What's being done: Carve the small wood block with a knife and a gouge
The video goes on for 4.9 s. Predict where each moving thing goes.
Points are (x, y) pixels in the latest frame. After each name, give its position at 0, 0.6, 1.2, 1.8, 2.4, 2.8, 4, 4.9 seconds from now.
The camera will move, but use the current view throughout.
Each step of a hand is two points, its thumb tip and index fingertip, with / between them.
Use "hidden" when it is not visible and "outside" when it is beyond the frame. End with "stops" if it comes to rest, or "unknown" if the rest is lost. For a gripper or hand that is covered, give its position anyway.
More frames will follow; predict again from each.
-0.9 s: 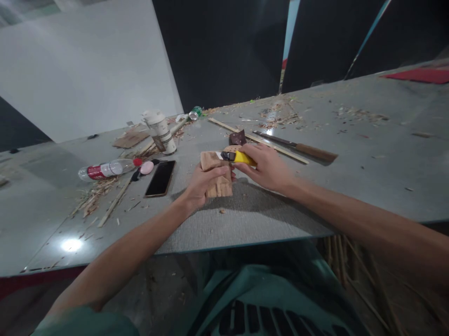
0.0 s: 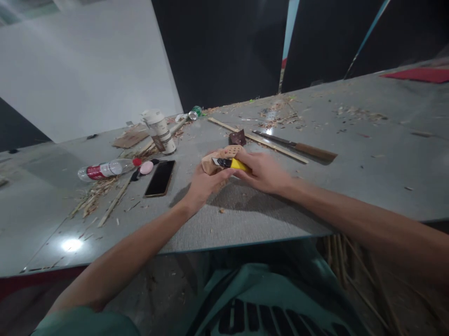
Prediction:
small carved wood block: (214, 169) (215, 172) (214, 174) (215, 174) (216, 175) (218, 177) stops
left hand: (236, 168)/(227, 154) (233, 164)/(228, 159) (229, 158)/(224, 159) (231, 163)/(227, 160) (234, 166)/(229, 160) stops

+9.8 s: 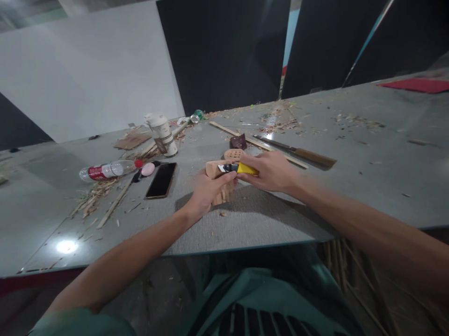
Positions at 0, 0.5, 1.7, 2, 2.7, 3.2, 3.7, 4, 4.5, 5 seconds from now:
yellow utility knife: (243, 168) (242, 169) (239, 169) (239, 170) (238, 171) (239, 170) (244, 158) stops
left hand: (238, 171)/(232, 167) (238, 171)/(233, 165) (234, 167)/(228, 167) (235, 171)/(229, 165) (236, 171)/(229, 165) (237, 170)/(231, 166) (211, 155)/(234, 165) (213, 157)/(232, 165) (213, 156)/(235, 170) (204, 158)/(230, 165)
right hand: (236, 174)/(240, 167) (235, 176)/(242, 171) (230, 175)/(239, 173) (229, 176)/(237, 173) (229, 175)/(237, 175) (229, 174)/(239, 175) (235, 160)/(249, 167) stops

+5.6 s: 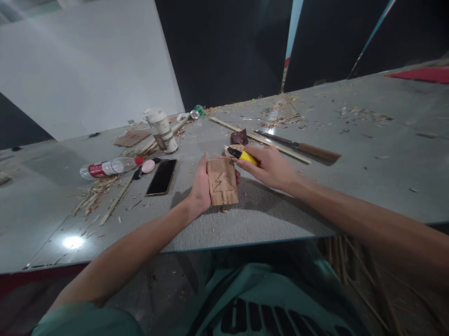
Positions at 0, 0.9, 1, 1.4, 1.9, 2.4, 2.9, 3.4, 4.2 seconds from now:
small carved wood block: (222, 181) (217, 176) (217, 176) (218, 172) (222, 173) (222, 174) (224, 163) (218, 162) (220, 165)
yellow utility knife: (245, 157) (241, 170) (241, 171) (242, 167) (245, 165) (246, 165) (247, 154) (252, 151) hidden
left hand: (207, 154)/(233, 162) (199, 151)/(222, 156) (199, 151)/(225, 157) (202, 149)/(223, 150) (216, 152)/(228, 155) (216, 153)/(228, 157) (225, 161)/(227, 154) (222, 161)/(218, 152) (227, 165)/(223, 155)
right hand: (235, 161)/(247, 166) (231, 202)/(223, 168) (231, 202)/(226, 171) (230, 198)/(228, 168) (236, 196)/(224, 160) (235, 198)/(223, 159) (230, 175)/(236, 153) (244, 159)/(245, 151) unknown

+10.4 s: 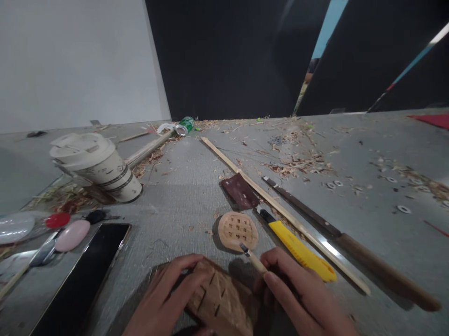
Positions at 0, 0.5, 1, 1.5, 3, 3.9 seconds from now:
small carved wood block: (223, 301) (224, 308) (223, 312) (226, 312) (229, 324) (231, 329)
small wooden-handled gouge: (258, 264) (257, 264) (254, 260) (260, 252) (262, 259) (261, 317)
left hand: (195, 312)/(208, 273) (202, 309)/(209, 269) (201, 303)/(208, 270) outside/(217, 275) outside/(239, 322) outside/(238, 327)
right hand: (262, 274)/(260, 289) (261, 271)/(262, 292) (258, 270)/(258, 288) (271, 269)/(272, 268) (265, 268)/(262, 266) (268, 335)/outside

